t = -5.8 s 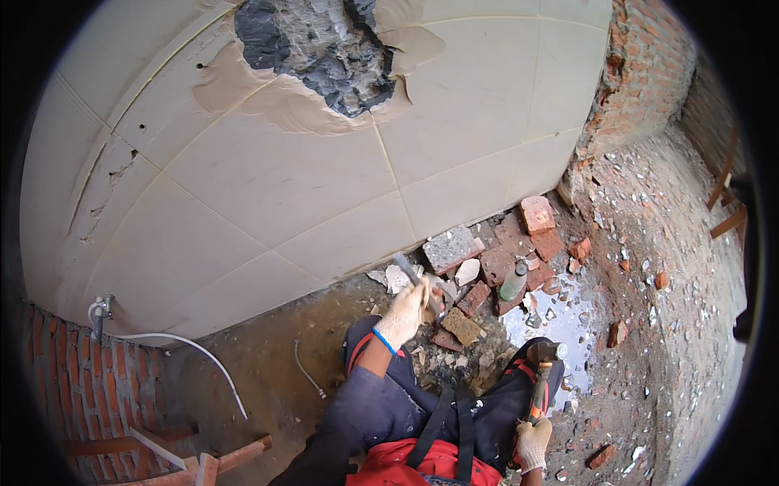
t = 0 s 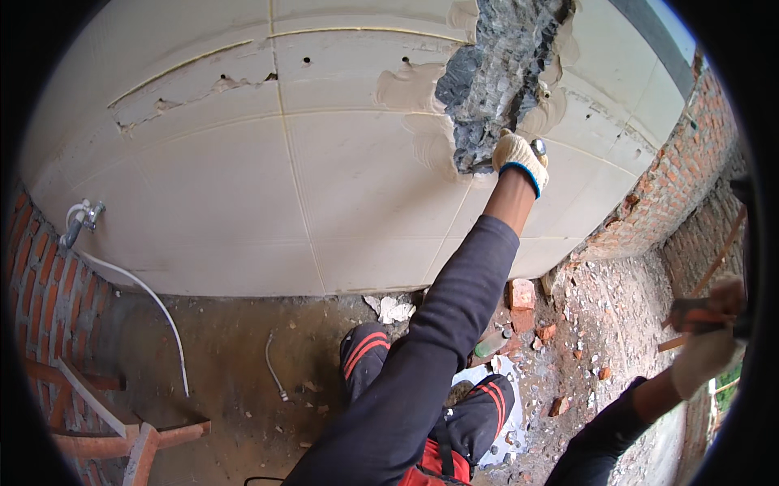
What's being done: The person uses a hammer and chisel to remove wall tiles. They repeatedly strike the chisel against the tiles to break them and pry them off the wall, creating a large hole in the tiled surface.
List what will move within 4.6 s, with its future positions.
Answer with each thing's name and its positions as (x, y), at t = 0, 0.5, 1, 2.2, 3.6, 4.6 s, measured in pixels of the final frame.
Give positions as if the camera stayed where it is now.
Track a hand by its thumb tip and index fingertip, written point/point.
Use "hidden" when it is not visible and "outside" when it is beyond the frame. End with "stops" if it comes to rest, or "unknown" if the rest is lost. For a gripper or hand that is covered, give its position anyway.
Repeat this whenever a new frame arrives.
club hammer with orange and black handle: (718, 316) (612, 208) hidden (523, 421) (487, 433) (487, 428)
steel chisel: (521, 148) (525, 154) (512, 153) (428, 296) (549, 326) (401, 373)
left hand: (503, 132)/(513, 133) (504, 135)/(511, 135) (502, 136)/(508, 127) (433, 285)/(435, 296) (549, 356)/(568, 364) (405, 359)/(408, 367)
right hand: (710, 299)/(723, 270) (592, 273)/(598, 267) unknown

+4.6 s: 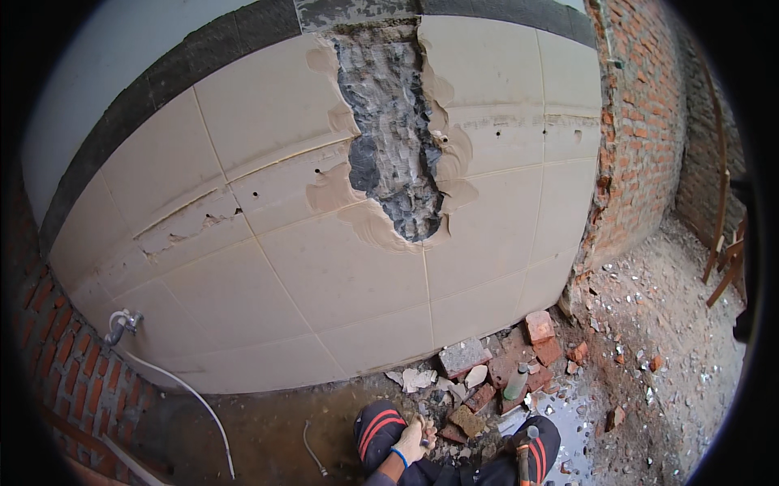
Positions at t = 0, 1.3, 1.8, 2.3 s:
club hammer with orange and black handle: (523, 464) (636, 380) (553, 280) (483, 284)
steel chisel: (424, 431) (441, 240) (448, 229) (432, 221)
left hand: (426, 418)/(429, 424) (436, 229)/(432, 226) (441, 221)/(438, 218) (433, 205)/(442, 205)
right hand: outside (560, 379)/(578, 369) (529, 334)/(533, 329) (479, 326)/(480, 325)

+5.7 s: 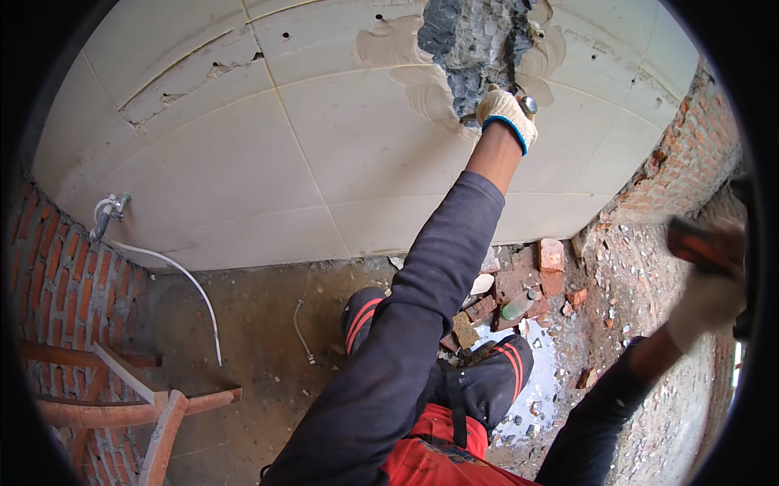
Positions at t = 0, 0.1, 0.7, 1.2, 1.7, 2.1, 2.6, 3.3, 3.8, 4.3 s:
club hammer with orange and black handle: (712, 249) (602, 165) (731, 265) (682, 204) (564, 170) (590, 285) (520, 384) (523, 376) (526, 365) (522, 375)
steel chisel: (511, 101) (511, 103) (517, 103) (510, 105) (510, 102) (470, 167) (429, 346) (480, 401) (468, 359) (420, 323)
left hand: (517, 118)/(506, 111) (523, 123)/(511, 118) (517, 117)/(508, 113) (495, 96)/(503, 93) (503, 89)/(512, 87) (470, 153)/(470, 169) (435, 353)/(436, 358) (472, 415)/(470, 407) (472, 369)/(468, 375) (420, 305)/(424, 308)
right hand: (672, 207)/(670, 201) (590, 216)/(589, 216) (740, 248)/(737, 233) (642, 261)/(645, 242) (564, 216)/(564, 211) (564, 332)/(570, 330) (508, 402)/(508, 402) (516, 389)/(514, 391) (511, 374)/(507, 376) (517, 383)/(512, 383)

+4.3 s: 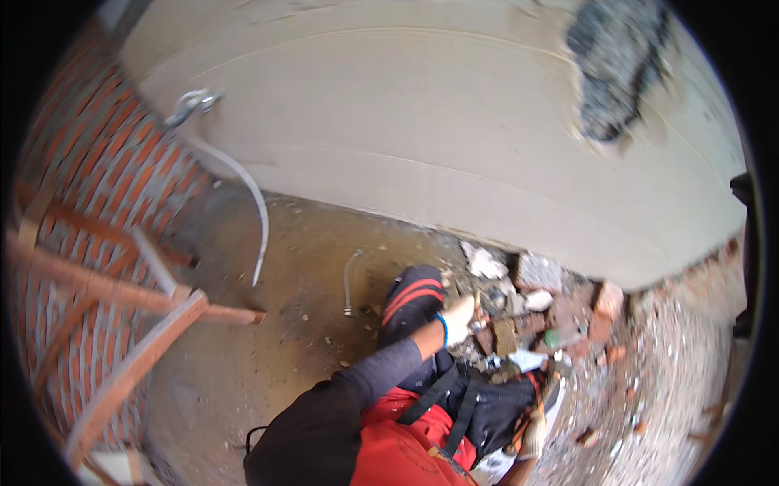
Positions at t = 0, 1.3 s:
club hammer with orange and black handle: (539, 407) (673, 408)
steel chisel: (470, 315) (609, 149)
left hand: (477, 297)/(479, 302) (608, 142)/(607, 135)
right hand: (532, 413)/(527, 411) (627, 425)/(627, 417)

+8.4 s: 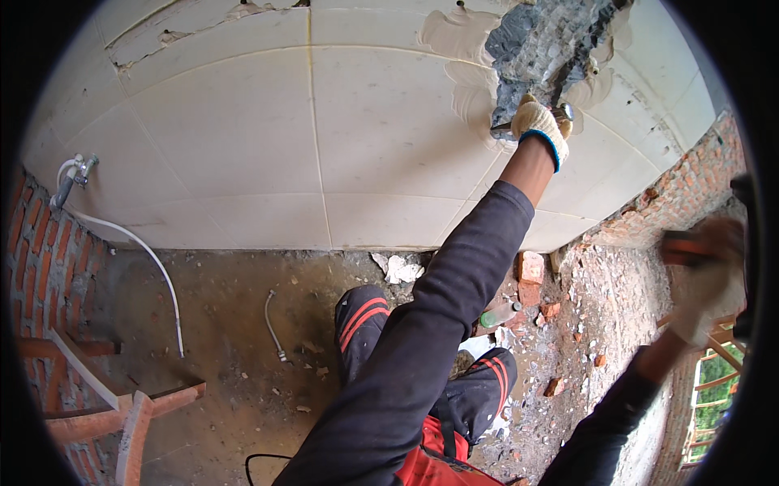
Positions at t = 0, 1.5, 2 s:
club hammer with orange and black handle: hidden (600, 325) (543, 394)

